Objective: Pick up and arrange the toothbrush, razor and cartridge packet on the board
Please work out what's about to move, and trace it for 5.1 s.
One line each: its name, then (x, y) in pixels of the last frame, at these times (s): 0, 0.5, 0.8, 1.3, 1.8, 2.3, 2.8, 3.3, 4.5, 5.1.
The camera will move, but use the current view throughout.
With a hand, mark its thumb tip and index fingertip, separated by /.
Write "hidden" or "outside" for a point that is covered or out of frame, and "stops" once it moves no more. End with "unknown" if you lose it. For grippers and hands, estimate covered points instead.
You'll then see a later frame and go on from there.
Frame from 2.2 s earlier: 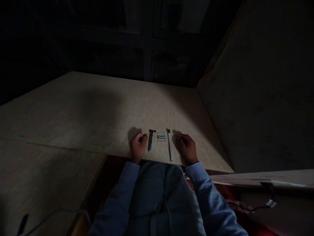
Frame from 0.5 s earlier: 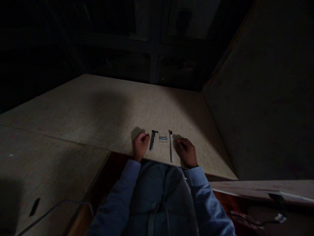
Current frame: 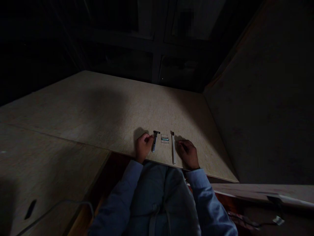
black and silver razor handle: (155, 142) (155, 142) (155, 142) (155, 142) (155, 142) (155, 142) (155, 142) (156, 141) (153, 139) (161, 146)
black and green razor cartridge: (157, 132) (157, 132) (157, 132) (157, 132) (157, 132) (157, 132) (157, 132) hidden (157, 131) (165, 131)
white toothbrush with dark bristles: (173, 147) (173, 147) (173, 147) (172, 153) (169, 152) (171, 150) (173, 147) (175, 145) (183, 142) (190, 143)
left hand: (152, 136)/(150, 142) (152, 136)/(150, 142) (151, 136)/(149, 142) (151, 136)/(149, 143) (151, 136)/(149, 142) (151, 136)/(149, 142) (152, 137)/(150, 143) (162, 141)/(163, 135) (153, 141)/(154, 134) (164, 144)/(162, 140)
right hand: (179, 144)/(177, 143) (178, 143)/(177, 141) (168, 142)/(165, 138) (167, 140)/(164, 139) (167, 139)/(164, 138) (168, 139)/(168, 130) (169, 147)/(172, 133) (172, 146)/(171, 136) (174, 144)/(172, 138) (178, 142)/(175, 140)

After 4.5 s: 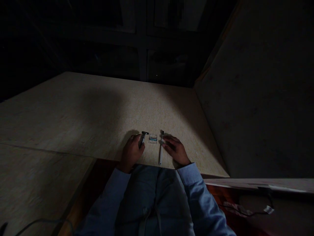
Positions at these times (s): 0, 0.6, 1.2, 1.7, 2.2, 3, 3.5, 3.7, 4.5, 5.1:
black and silver razor handle: (141, 141) (147, 150) (158, 157) (161, 170) (154, 176) (163, 177) (168, 154) (174, 145) (174, 151) (174, 151)
black and green razor cartridge: (145, 132) (150, 133) (162, 142) (170, 153) (168, 163) (182, 165) (189, 154) (192, 154) (193, 158) (193, 156)
white toothbrush with dark bristles: (161, 147) (165, 150) (165, 150) (165, 150) (165, 150) (165, 150) (165, 150) (165, 150) (175, 145) (171, 152)
left hand: (142, 143)/(143, 135) (150, 147)/(149, 143) (158, 143)/(163, 150) (165, 155)/(167, 158) (163, 164)/(160, 175) (169, 165)/(166, 174) (173, 149)/(173, 151) (176, 144)/(175, 145) (167, 144)/(164, 147) (161, 151)/(161, 152)
right hand: (163, 145)/(161, 139) (166, 142)/(164, 140) (177, 151)/(173, 149) (170, 159)/(169, 144) (166, 176)/(165, 154) (182, 174)/(178, 153) (185, 158)/(188, 148) (187, 159)/(191, 147) (190, 164)/(190, 150) (189, 163)/(193, 150)

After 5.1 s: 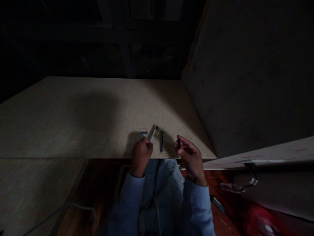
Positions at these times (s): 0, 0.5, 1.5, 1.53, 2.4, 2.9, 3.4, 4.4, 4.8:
black and green razor cartridge: (179, 143) (171, 143) (165, 150) (165, 150) (162, 149) (161, 146) (161, 150) stops
white toothbrush with dark bristles: (151, 140) (145, 148) hidden (111, 186) (118, 173) (126, 175) (121, 166) (123, 163) (121, 162)
left hand: (152, 144)/(152, 145) (154, 155)/(151, 145) (146, 159)/(148, 156) (146, 160)/(148, 157) (146, 160)/(146, 163) (147, 166)/(144, 168) (146, 155)/(145, 159) stops
right hand: (175, 150)/(179, 137) (167, 151)/(172, 137) (159, 159)/(166, 141) (159, 159)/(165, 141) (158, 158)/(162, 140) (159, 155)/(161, 139) (156, 158)/(160, 141) stops

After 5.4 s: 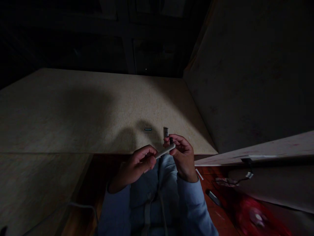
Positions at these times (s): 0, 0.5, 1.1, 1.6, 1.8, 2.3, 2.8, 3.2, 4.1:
black and green razor cartridge: (171, 142) (164, 145) (164, 145) (158, 146) (157, 148) (161, 151) (173, 145) stops
white toothbrush with dark bristles: (157, 156) (152, 145) (151, 145) (146, 143) (147, 144) (152, 145) (156, 145) (161, 148) (163, 154)
left hand: (159, 157)/(156, 160) (163, 145)/(159, 153) (161, 146)/(158, 153) (154, 139)/(153, 151) (155, 139)/(155, 151) (158, 141)/(162, 151) (156, 144)/(160, 153) (161, 148)/(164, 157) (164, 153)/(162, 167)
right hand: (168, 150)/(170, 136) (160, 151)/(164, 139) (161, 148)/(163, 141) (162, 151)/(160, 148) (160, 154)/(160, 145) (162, 159)/(159, 144) (172, 153)/(172, 139) (170, 149)/(173, 137) (171, 152)/(173, 139)

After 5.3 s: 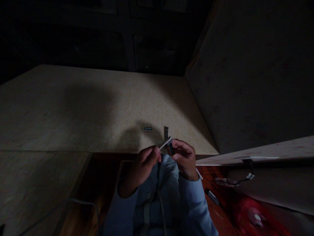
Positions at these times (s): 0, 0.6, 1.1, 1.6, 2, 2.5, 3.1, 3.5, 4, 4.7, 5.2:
black and green razor cartridge: (171, 149) (173, 145) (175, 145) (175, 144) (174, 143) (173, 140) (173, 140) (177, 137) (179, 135) (186, 133) (190, 136)
white toothbrush with dark bristles: (159, 149) (162, 156) (161, 151) (162, 153) (157, 147) (162, 152) (153, 142) (152, 141) (155, 140) (157, 137) (158, 137)
left hand: (159, 146)/(158, 162) (163, 155)/(160, 171) (160, 149)/(161, 164) (161, 151)/(163, 166) (158, 145)/(161, 158) (162, 150)/(165, 164) (160, 143)/(160, 147) (158, 140)/(159, 140) (158, 138)/(158, 144) (161, 136)/(158, 130) (159, 134)/(159, 132)
right hand: (171, 156)/(171, 143) (173, 153)/(172, 140) (173, 152)/(174, 139) (174, 149)/(174, 138) (176, 149)/(172, 137) (177, 147)/(172, 135) (175, 147)/(173, 135) (176, 143)/(178, 133) (178, 141)/(179, 133) (183, 140)/(183, 132) (187, 143)/(185, 134)

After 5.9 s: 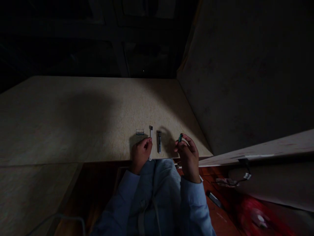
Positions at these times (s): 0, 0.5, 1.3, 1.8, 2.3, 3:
black and green razor cartridge: (180, 138) (187, 138) (202, 137) (200, 136) stops
left hand: (151, 141)/(152, 140) (150, 141)/(152, 140) (150, 141)/(152, 140) (151, 141)/(152, 140) (151, 141)/(153, 141) (144, 139)/(147, 138)
right hand: (180, 142)/(182, 136) (189, 142)/(187, 138) (205, 143)/(200, 141) (202, 141)/(201, 140) (167, 142)/(167, 138) (164, 142)/(163, 140)

